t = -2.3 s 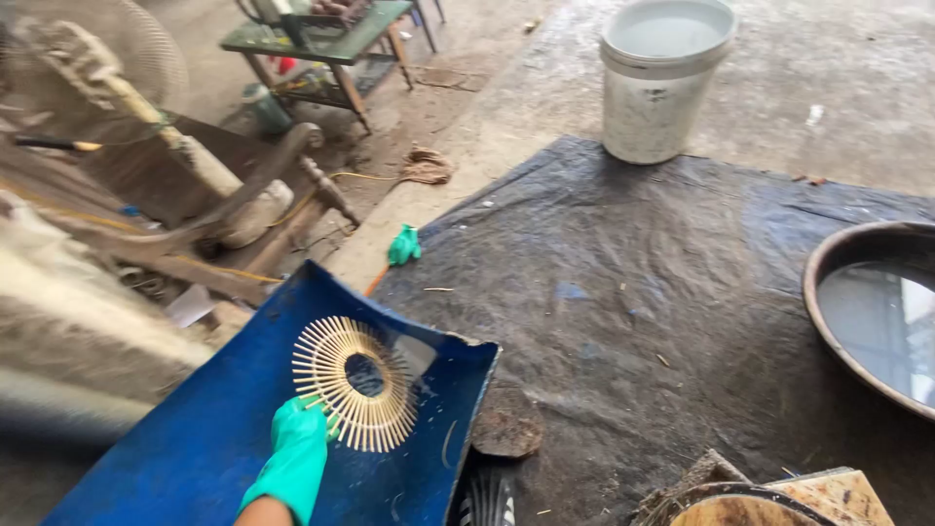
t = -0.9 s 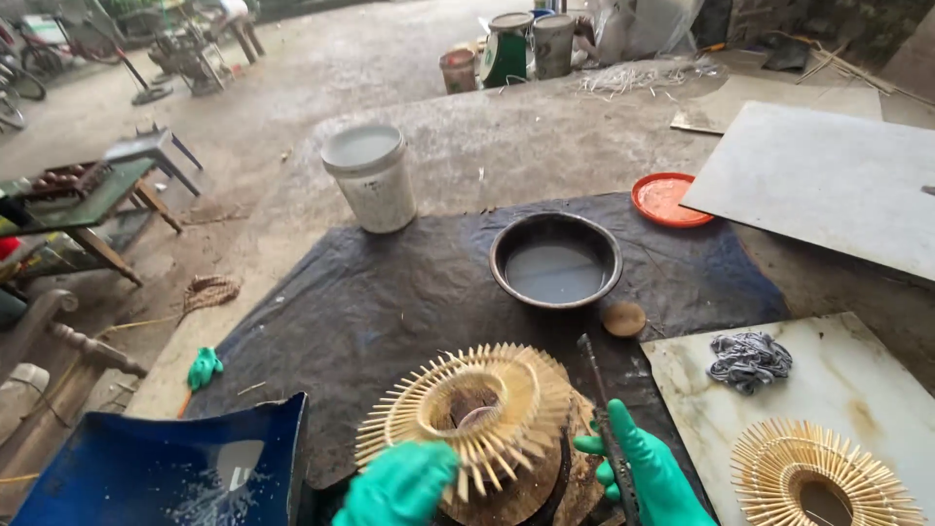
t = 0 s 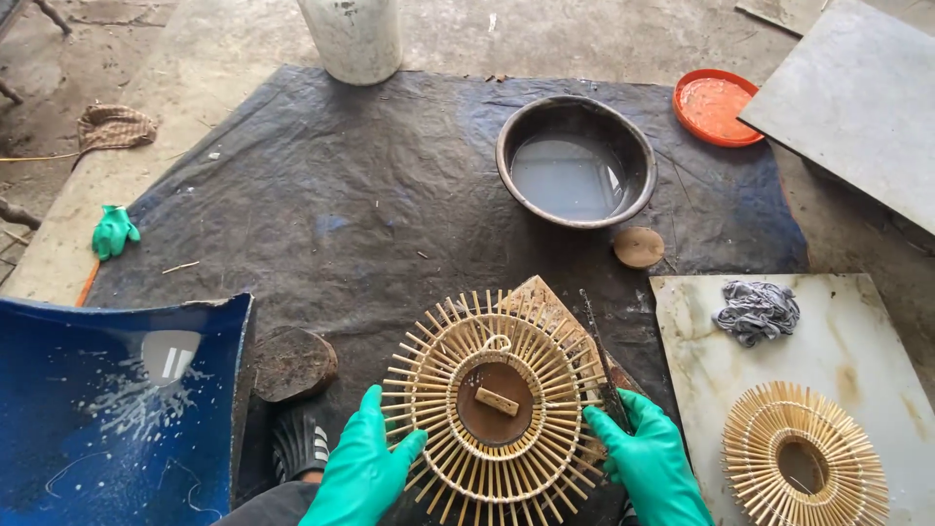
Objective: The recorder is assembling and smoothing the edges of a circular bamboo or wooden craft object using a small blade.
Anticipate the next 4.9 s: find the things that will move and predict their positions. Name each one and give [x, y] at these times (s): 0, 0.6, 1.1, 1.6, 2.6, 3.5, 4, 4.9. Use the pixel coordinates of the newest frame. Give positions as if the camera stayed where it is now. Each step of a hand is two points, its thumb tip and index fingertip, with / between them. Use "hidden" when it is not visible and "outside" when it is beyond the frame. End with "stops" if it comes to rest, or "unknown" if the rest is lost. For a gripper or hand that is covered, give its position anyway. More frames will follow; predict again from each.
round spoked bamboo frame: [494, 402] [502, 404] [485, 353] [526, 392] [539, 406] [534, 400] [478, 369] [506, 371]
long dark metal blade: [609, 383] [677, 416] hidden hidden [540, 517] outside [574, 525] outside
left hand: [420, 440]/[371, 391] [444, 466]/[459, 441] [400, 424]/[383, 388] [433, 462]/[422, 419] [425, 489]/[413, 427] [431, 517]/[401, 439] [389, 460]/[367, 413] [398, 485]/[367, 426]
right hand: [591, 410]/[600, 402] [660, 428]/[652, 414] unknown

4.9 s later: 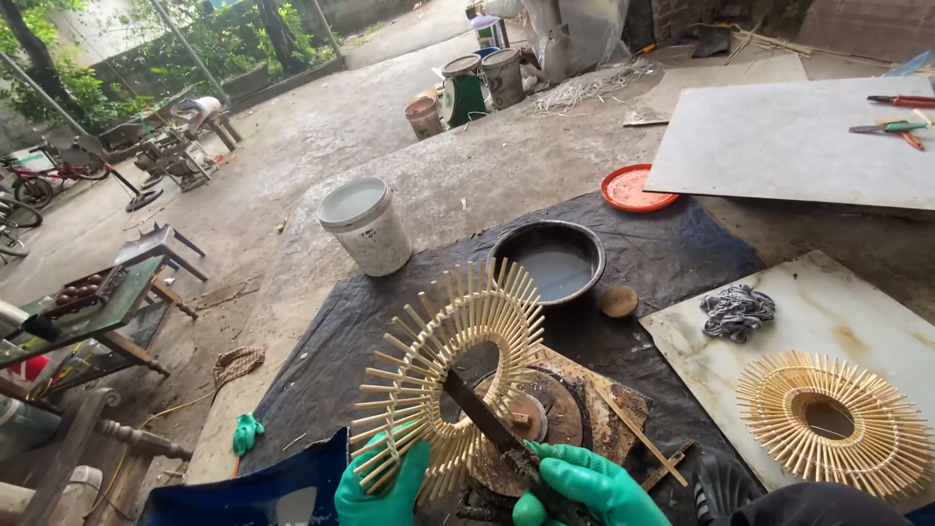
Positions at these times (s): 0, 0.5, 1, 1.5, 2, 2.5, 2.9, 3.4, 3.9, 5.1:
round spoked bamboo frame: [463, 380] [456, 378] [465, 383] [455, 393] [470, 391] [450, 385] [453, 385] [436, 391] [445, 393] [466, 395]
long dark metal blade: [504, 441] [518, 429] [497, 460] [493, 442] [494, 467] [485, 459] [488, 462] [509, 444] [510, 440] [652, 452]
left hand: [420, 454]/[399, 431] [413, 443]/[401, 430] [415, 436]/[407, 421] [416, 455]/[401, 434] [414, 444]/[402, 420] [411, 452]/[397, 433] [413, 450]/[404, 429] [404, 461]/[389, 439] [404, 454]/[392, 435] [428, 461]/[419, 433]
right hand: [557, 466]/[533, 457] [556, 490]/[544, 479] [552, 492]/[541, 477] [541, 485]/[529, 478] [546, 499]/[536, 482] [550, 487]/[540, 480] [547, 499]/[534, 483] [538, 484]/[521, 471] [549, 508]/[538, 490] [615, 403]/[593, 424]

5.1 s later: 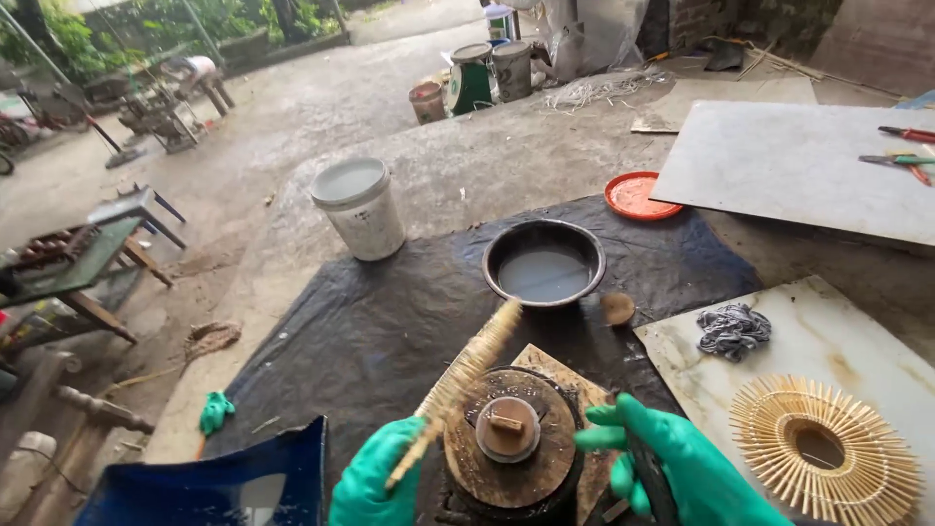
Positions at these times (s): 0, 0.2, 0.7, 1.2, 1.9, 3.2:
round spoked bamboo frame: [456, 392] [515, 440] stops
long dark metal blade: [647, 468] [620, 425] [596, 437] [589, 424] [584, 418] [672, 439]
left hand: [411, 457]/[404, 427] [478, 499]/[487, 468] [465, 497]/[423, 451] [457, 483]/[424, 442] [506, 476]/[491, 439] [521, 476]/[512, 424]
right hand: [613, 415]/[588, 434] [605, 418]/[599, 447] [581, 459]/[597, 467] [570, 442]/[587, 452] [562, 445]/[589, 451] [673, 478]/[675, 473]

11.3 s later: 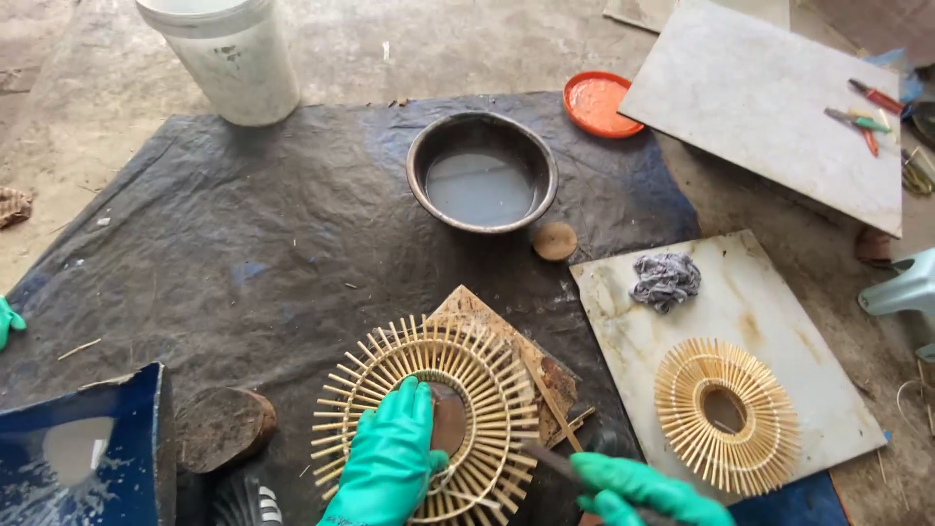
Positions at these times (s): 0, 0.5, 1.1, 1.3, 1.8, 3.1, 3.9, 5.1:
round spoked bamboo frame: [427, 421] [426, 447] [426, 425] [424, 420] [426, 419] [425, 409] [433, 426] [436, 422]
long dark metal blade: [577, 473] [515, 511] [528, 495] [536, 496] [531, 491] [573, 425] [593, 366] [558, 397]
round wooden turntable with center knob: [441, 419] [442, 448] [441, 425] [437, 416] [438, 415] [439, 402] [433, 424] [436, 420]
left hand: [443, 452]/[423, 375] [424, 447]/[438, 395] [422, 436]/[445, 384] [446, 450]/[421, 375] [447, 454]/[432, 380] [444, 443]/[430, 375] [383, 421]/[380, 401] [376, 420]/[368, 398]
right hand: [617, 509]/[607, 477] [562, 484]/[569, 453] outside/[555, 493] [549, 521]/[544, 487] [556, 508]/[554, 484] [577, 469]/[571, 437] [576, 380]/[576, 386] [553, 419]/[572, 416]

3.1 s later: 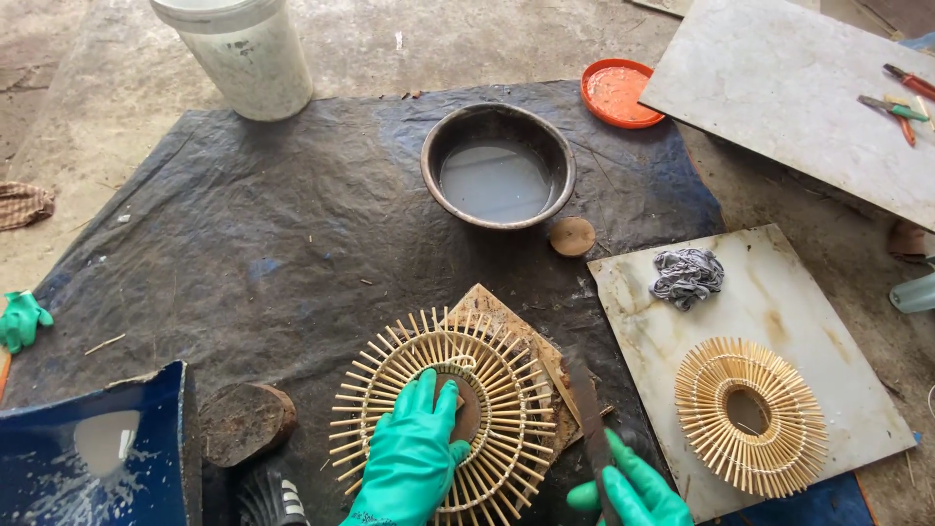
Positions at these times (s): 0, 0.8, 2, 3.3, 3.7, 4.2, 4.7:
long dark metal blade: [593, 435] [614, 375] [577, 405] [602, 409] [565, 349] [546, 366] [583, 359]
thin flat bamboo strip: [564, 397] [564, 397] [564, 397] [564, 397] [542, 388] [547, 414] [621, 398]
round wooden turntable with center knob: [457, 411] [451, 433] [455, 428] [450, 432] [457, 427] stops
left hand: [462, 452]/[448, 383] [402, 429]/[398, 408] [394, 428]/[386, 406] [418, 426]/[398, 383] [449, 398]/[428, 342] [449, 411]/[459, 406] [472, 459]/[435, 391]
right hand: [598, 481]/[592, 448] [597, 389]/[597, 395] [572, 428]/[592, 425] [590, 419]/[599, 419] [585, 379]/[593, 375] [560, 417]/[568, 406] [589, 394]/[606, 387]

